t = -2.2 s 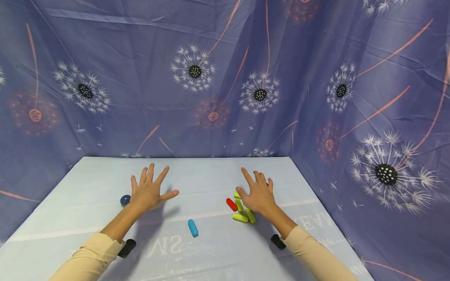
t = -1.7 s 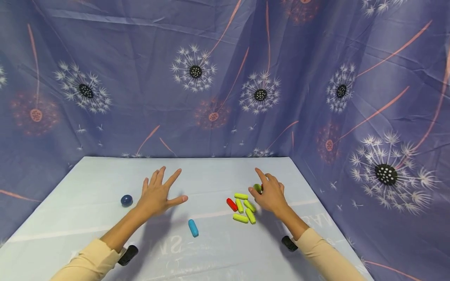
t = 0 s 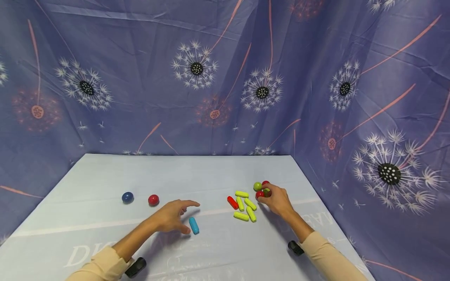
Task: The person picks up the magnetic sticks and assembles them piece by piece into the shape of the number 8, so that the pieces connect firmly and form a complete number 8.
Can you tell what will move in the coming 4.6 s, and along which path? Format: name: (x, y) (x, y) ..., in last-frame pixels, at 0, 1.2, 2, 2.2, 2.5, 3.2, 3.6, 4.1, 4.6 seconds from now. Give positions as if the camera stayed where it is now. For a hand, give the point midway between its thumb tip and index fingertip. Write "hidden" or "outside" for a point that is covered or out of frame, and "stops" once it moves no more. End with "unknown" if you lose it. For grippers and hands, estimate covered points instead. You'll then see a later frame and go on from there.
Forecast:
light blue magnetic stick: (194, 226) (193, 224) (192, 213) (193, 210) (193, 206) (193, 201) stops
red magnetic ball: (259, 195) (259, 196) (251, 186) (245, 186) (233, 186) (214, 193) (209, 197) stops
left hand: (193, 222) (192, 228) (189, 217) (189, 214) (190, 210) (190, 203) (191, 203) stops
right hand: (261, 195) (260, 197) (250, 189) (244, 188) (232, 187) (212, 196) (207, 199) stops

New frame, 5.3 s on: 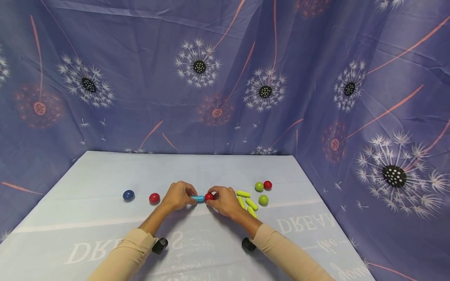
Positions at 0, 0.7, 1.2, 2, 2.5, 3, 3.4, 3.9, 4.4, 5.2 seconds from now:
red magnetic ball: (154, 199) (154, 199) (154, 199) (154, 199) (155, 199) (168, 199) (180, 200) (184, 199) stops
left hand: (195, 202) (178, 191) (163, 193) (154, 199) (154, 202) (168, 202) (180, 203) (185, 204) (186, 202) (183, 200)

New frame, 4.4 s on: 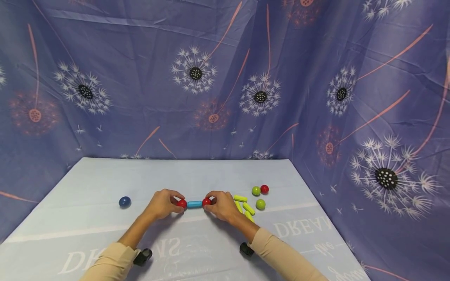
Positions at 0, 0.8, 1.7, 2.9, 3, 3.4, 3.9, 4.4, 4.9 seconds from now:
yellow-green magnetic stick: hidden hidden hidden (238, 221) (238, 221) (238, 220) (238, 220) (236, 220) (225, 215)
right hand: (204, 205) (204, 205) (209, 200) (232, 213) (234, 214) (236, 220) (237, 222) (235, 223) (225, 218)

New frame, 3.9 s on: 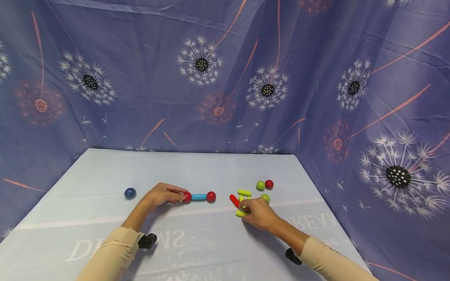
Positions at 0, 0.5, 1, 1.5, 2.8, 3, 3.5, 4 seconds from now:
yellow-green magnetic stick: (243, 215) (240, 214) (230, 209) (221, 207) (197, 203) (196, 204) (193, 206) (191, 205)
right hand: (241, 217) (239, 217) (229, 212) (219, 209) (195, 205) (194, 207) (191, 209) (190, 208)

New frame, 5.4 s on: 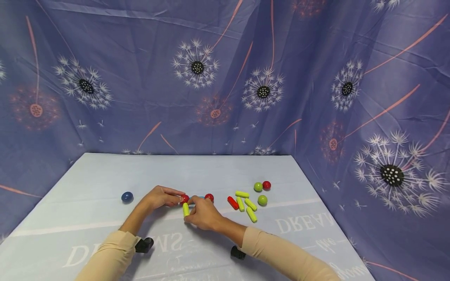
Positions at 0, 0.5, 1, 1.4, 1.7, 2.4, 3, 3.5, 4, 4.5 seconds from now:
right hand: (185, 214) (183, 215) (183, 215) (184, 215) (183, 215) (190, 206) (192, 191) (188, 196) stops

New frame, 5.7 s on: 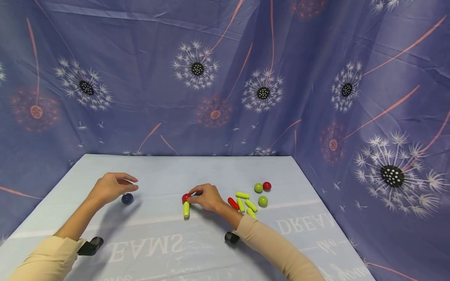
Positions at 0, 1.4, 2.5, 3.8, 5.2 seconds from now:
dark blue magnetic ball: (127, 198) (130, 199) (178, 224) (184, 223) (185, 220)
left hand: (135, 186) (127, 200) (177, 227) (184, 226) (185, 223)

